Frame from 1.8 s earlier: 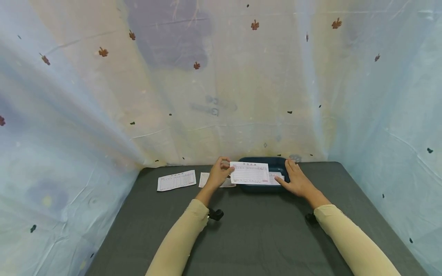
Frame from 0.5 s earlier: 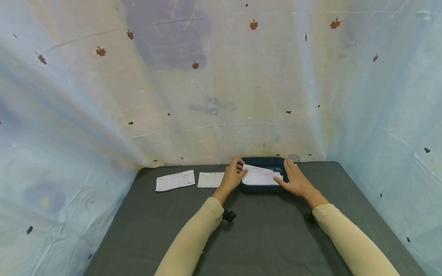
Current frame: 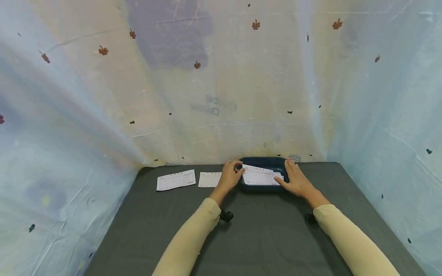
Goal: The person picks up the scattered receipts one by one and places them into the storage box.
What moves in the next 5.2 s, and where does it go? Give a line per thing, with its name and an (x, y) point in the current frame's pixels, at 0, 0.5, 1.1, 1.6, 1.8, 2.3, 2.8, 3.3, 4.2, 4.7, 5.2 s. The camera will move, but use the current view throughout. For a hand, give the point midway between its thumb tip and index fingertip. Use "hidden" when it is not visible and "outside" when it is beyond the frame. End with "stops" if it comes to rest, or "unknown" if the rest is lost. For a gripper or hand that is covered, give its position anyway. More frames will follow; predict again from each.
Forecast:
left hand: (241, 166) (231, 169) (213, 174) (203, 175) (202, 176) (199, 177) (200, 178) (200, 177) (199, 178) (198, 175) (194, 172)

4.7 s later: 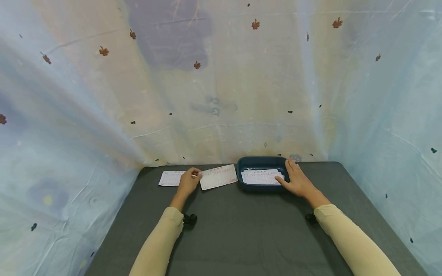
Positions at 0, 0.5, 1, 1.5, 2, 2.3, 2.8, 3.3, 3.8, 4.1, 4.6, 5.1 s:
cream receipt with red print: (218, 177) (214, 174) (214, 169) (219, 166) (225, 165) (231, 165) (239, 168) (247, 168) (251, 169) (254, 171) (259, 173) (259, 175)
left hand: (199, 174) (195, 171) (193, 167) (197, 163) (204, 162) (210, 162) (219, 164) (227, 164) (232, 165) (236, 166) (242, 167) (242, 168)

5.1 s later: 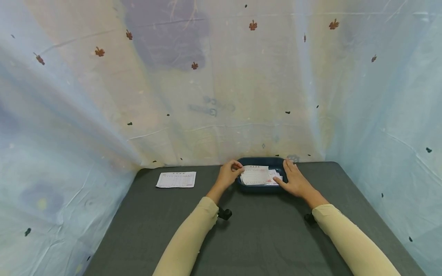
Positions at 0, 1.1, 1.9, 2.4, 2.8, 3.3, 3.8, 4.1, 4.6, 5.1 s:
left hand: (241, 169) (228, 169) (203, 173) (185, 174) (172, 174) (163, 176) (161, 179) stops

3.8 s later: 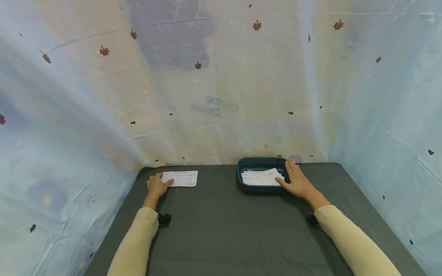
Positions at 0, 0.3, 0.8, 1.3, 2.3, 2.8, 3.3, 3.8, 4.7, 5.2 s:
white printed receipt: (179, 179) (178, 179) (179, 179) (180, 179) (187, 179) (191, 176) (196, 172) (205, 171) (221, 169) (232, 169)
left hand: (163, 177) (161, 179) (163, 180) (162, 179) (164, 176) (169, 175) (172, 171) (182, 167) (198, 165) (209, 165)

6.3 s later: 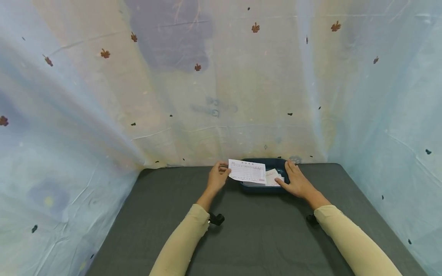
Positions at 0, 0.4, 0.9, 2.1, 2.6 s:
white printed receipt: (247, 172) (251, 172) (257, 175) (260, 177) (259, 181)
left hand: (227, 167) (232, 168) (238, 170) (240, 172) (232, 172)

